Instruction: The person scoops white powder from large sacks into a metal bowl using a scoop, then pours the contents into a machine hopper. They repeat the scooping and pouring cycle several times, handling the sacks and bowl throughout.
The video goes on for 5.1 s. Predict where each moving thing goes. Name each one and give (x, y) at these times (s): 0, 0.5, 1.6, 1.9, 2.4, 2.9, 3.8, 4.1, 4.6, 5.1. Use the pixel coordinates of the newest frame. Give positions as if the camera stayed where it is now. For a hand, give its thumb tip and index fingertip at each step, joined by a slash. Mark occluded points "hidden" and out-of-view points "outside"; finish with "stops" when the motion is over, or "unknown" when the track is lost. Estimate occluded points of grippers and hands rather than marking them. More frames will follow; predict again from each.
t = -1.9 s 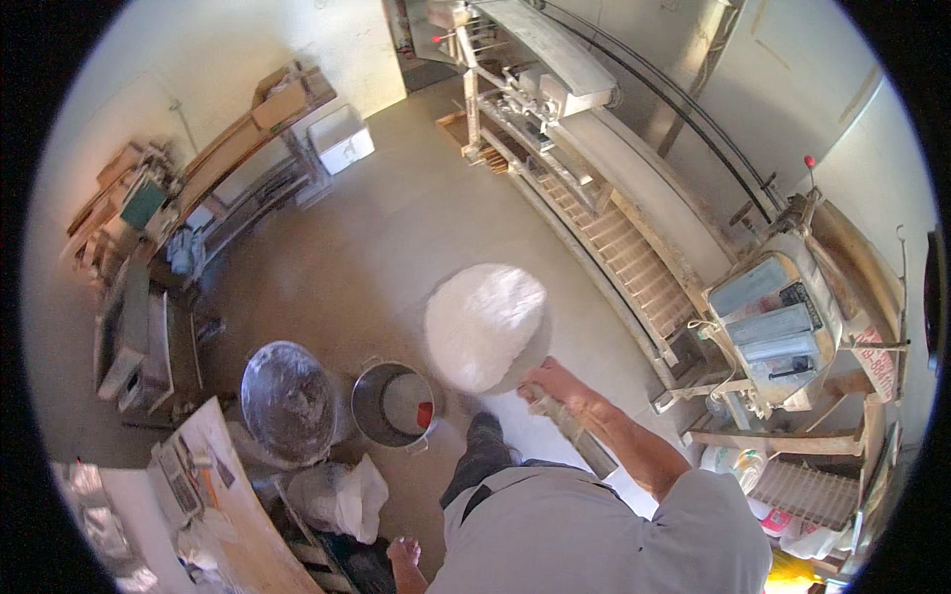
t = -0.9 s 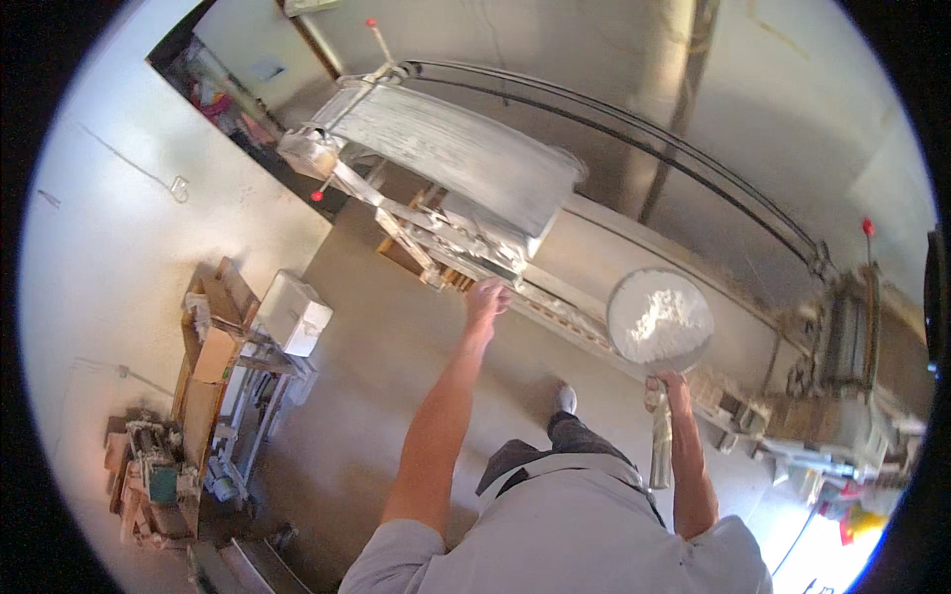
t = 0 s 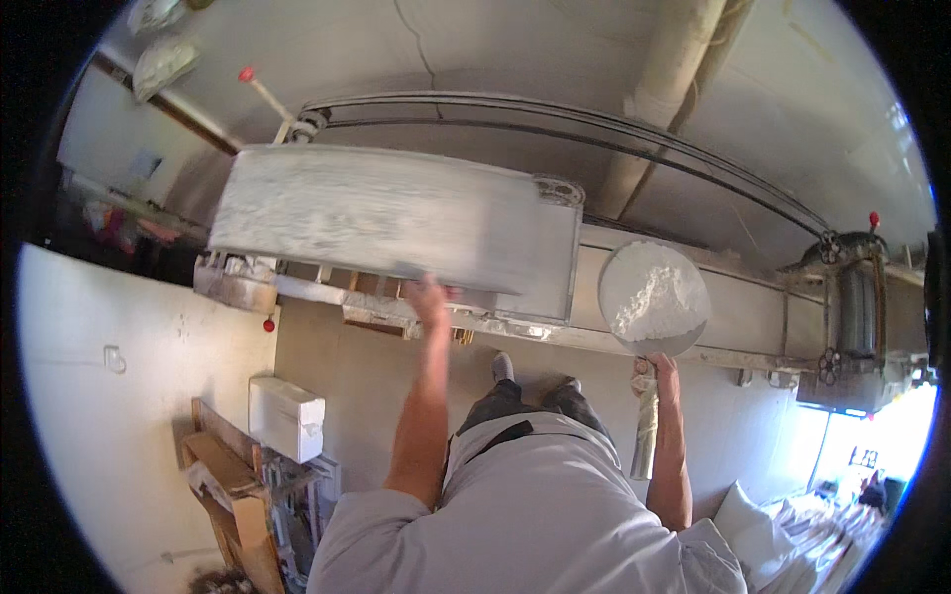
round metal scoop with long handle: (654, 301) (646, 287) (600, 267) (598, 267) (605, 273) (608, 269) (571, 267) (563, 258) (561, 259) (578, 232)
long flour-dusted metal tray: (374, 217) (314, 233) stops
small rectangular hopper lid: (553, 261) (553, 261) (474, 248) stops
left hand: (426, 273)/(419, 273) (405, 295)/(407, 314) (458, 262)/(458, 258) (457, 262)/(459, 257) (457, 262)/(458, 257) (454, 259)/(456, 258) stops
right hand: (651, 354)/(643, 368) (636, 343)/(631, 352) (592, 327)/(586, 337) (588, 327)/(583, 337) (591, 332)/(586, 341) (591, 325)/(586, 332) (572, 317)/(583, 319) (564, 307)/(572, 313) (562, 312)/(573, 315) (584, 292)/(593, 292)

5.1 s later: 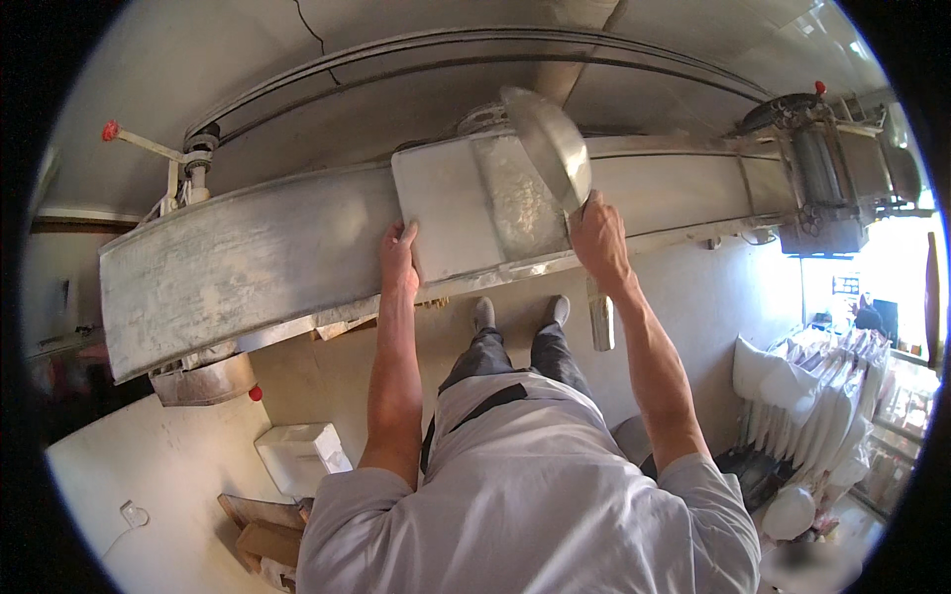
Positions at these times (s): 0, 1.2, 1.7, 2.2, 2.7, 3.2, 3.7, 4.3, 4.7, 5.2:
round metal scoop with long handle: (550, 151) (592, 196) (652, 231) (639, 231) (673, 256) (685, 285) (701, 347) (729, 410) (721, 460) (740, 487)
long flour-dusted metal tray: (250, 269) (250, 269) (250, 269) (250, 269) (271, 233) (323, 200) (370, 189) hidden hidden hidden
small rectangular hopper lid: (447, 211) (449, 210) (490, 199) (516, 206) (516, 206) (516, 206) hidden hidden hidden hidden
left hand: (414, 222)/(414, 223) (414, 221)/(416, 216) (454, 210)/(454, 201) (449, 277)/(454, 283) (319, 285)/(309, 285) (431, 223)/(433, 228) (435, 238)/(438, 229) (598, 274)/(591, 279) (737, 308)/(731, 306) (747, 364)/(741, 361)
right hand: (578, 211)/(585, 207) (598, 259)/(592, 266) (644, 285)/(636, 294) (634, 282)/(628, 293) (658, 289)/(645, 288) (669, 309)/(664, 311) (684, 379)/(676, 375) (707, 419)/(704, 416) (705, 458)/(705, 454) (731, 485)/(730, 482)

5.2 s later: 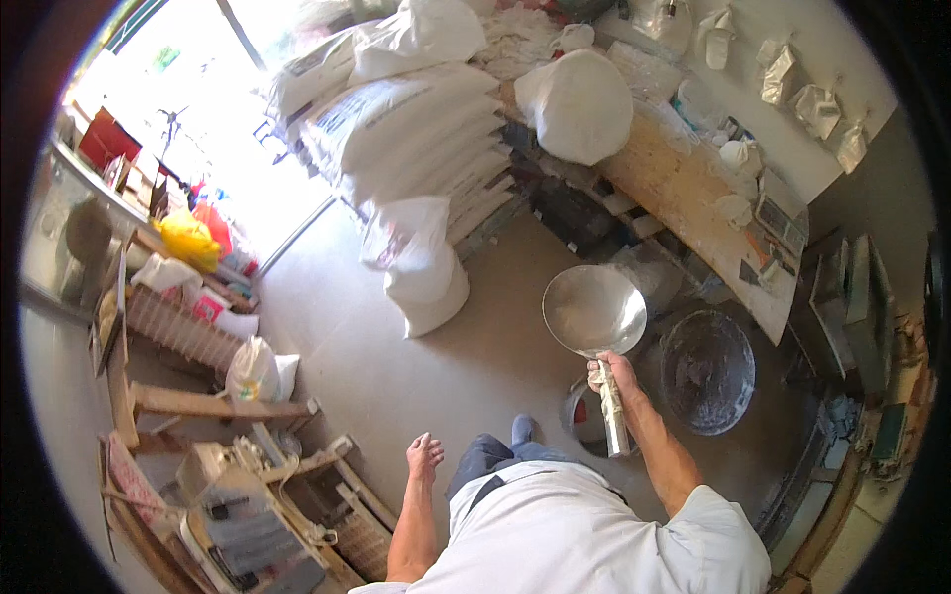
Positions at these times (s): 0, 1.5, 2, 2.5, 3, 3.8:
round metal scoop with long handle: (594, 313) (571, 98) (550, 103) (562, 90) (566, 82) (594, 141)
open white flour sack with rolled rim: (576, 105) (574, 36) (572, 35) (570, 41) (559, 66) (561, 83)
left hand: (427, 433)/(429, 433) (530, 46)/(532, 49) (514, 35)/(511, 42) (513, 38)/(515, 43) (504, 59)/(508, 66) (472, 159)/(466, 157)
right hand: (600, 352)/(596, 359) (570, 106)/(571, 108) (539, 116)/(539, 123) (569, 98)/(566, 106) (571, 97)/(567, 99) (613, 175)/(615, 181)

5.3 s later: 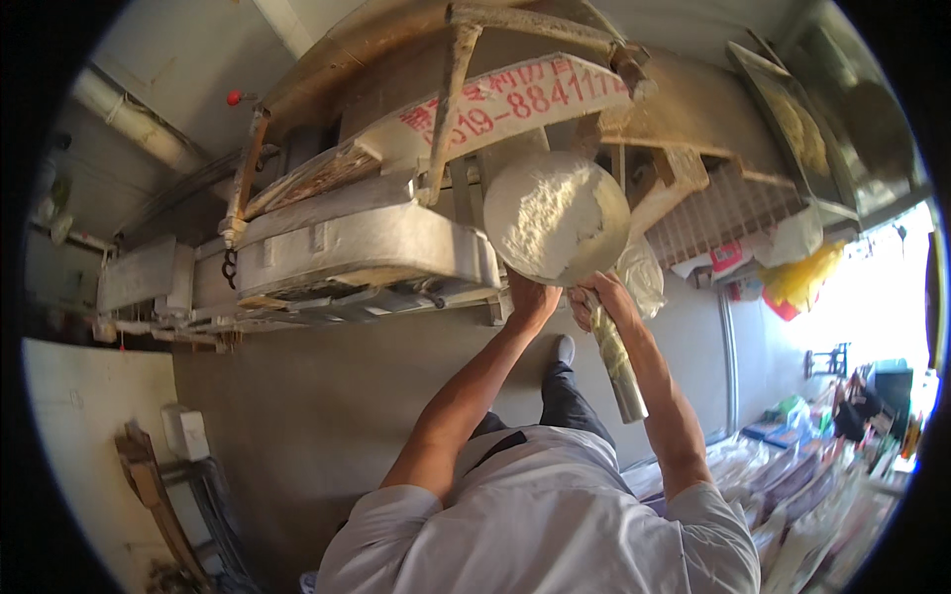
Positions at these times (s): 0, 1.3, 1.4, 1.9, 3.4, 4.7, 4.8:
round metal scoop with long handle: (557, 221) (574, 161) (574, 162) (563, 162) (525, 137) (546, 152) (542, 151)
left hand: (558, 264)/(548, 238) (615, 227)/(604, 221) (601, 213)/(599, 208) (592, 227)/(597, 223) (484, 379)/(489, 370) (549, 263)/(540, 219) (539, 246)/(529, 204)
right hand: (583, 277)/(584, 295) (601, 173)/(602, 192) (599, 176)/(595, 195) (572, 179)/(570, 184) (529, 171)/(536, 171) (562, 180)/(575, 182) (561, 177)/(573, 178)

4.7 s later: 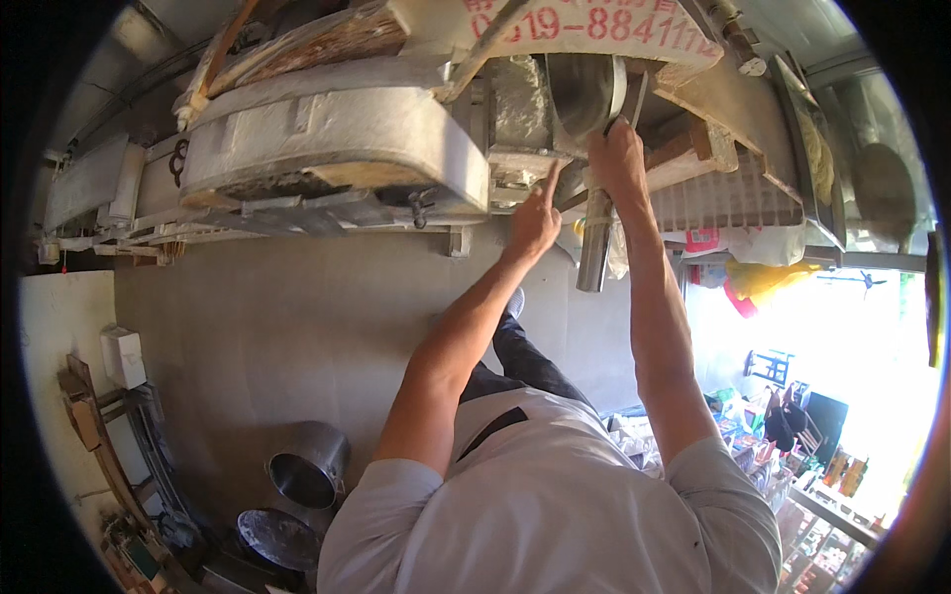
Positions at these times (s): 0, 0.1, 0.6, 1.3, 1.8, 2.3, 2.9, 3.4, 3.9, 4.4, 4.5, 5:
round metal scoop with long handle: (585, 101) (585, 98) (594, 90) (570, 108) (566, 250) (250, 234) (251, 412) (276, 515) outside outside stops
left hand: (549, 209)/(552, 164) (542, 190)/(545, 146) (543, 203)/(521, 155) (413, 318)/(400, 274) (295, 358)/(285, 339) (241, 404)/(237, 392) (400, 506)/(403, 505) outside/(531, 586) outside outside outside outside
right hand: (596, 134)/(605, 139) (596, 131)/(605, 135) (576, 131)/(594, 123) (565, 158)/(588, 154) (550, 279)/(546, 287) (301, 249)/(308, 252) (211, 278)/(213, 266) (279, 469)/(281, 463) (358, 592)/(355, 590) outside/(423, 592) outside/(430, 592) (448, 557)/(468, 561)

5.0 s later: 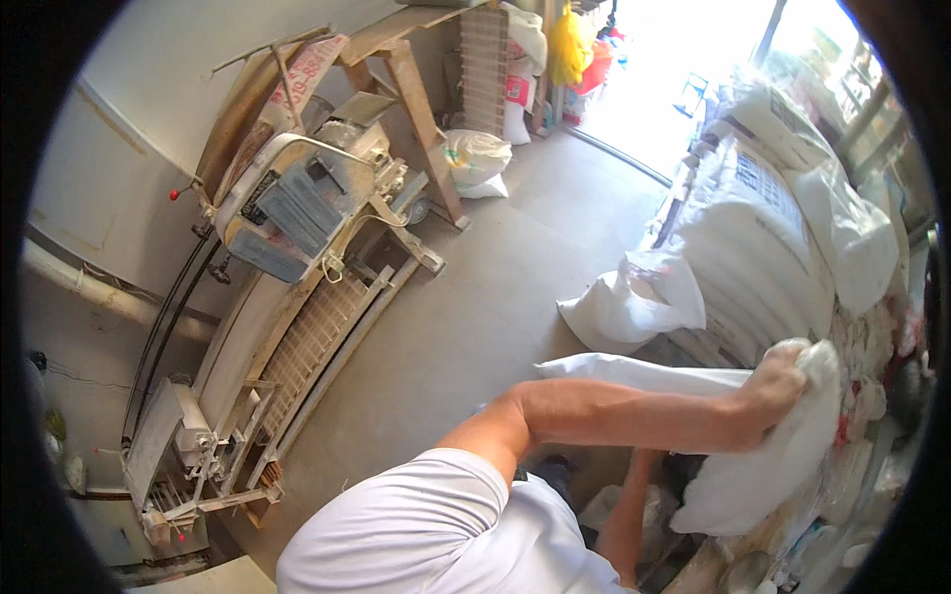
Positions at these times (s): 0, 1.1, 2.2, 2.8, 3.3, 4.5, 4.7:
open white flour sack with rolled rim: (743, 453) (561, 130) (464, 88) (450, 118) (447, 122) (458, 119) (458, 119)
left hand: (807, 383)/(821, 373) (603, 85)/(603, 74) (506, 53)/(496, 50) (465, 124)/(465, 126) (459, 145)/(455, 143) (441, 197)/(440, 195) (459, 201)/(456, 197)
right hand: (641, 402)/(662, 389) (533, 168)/(540, 158) (501, 127)/(500, 129) (514, 139)/(513, 143) (567, 153)/(565, 158) (518, 366)/(515, 364) (500, 390)/(494, 386)

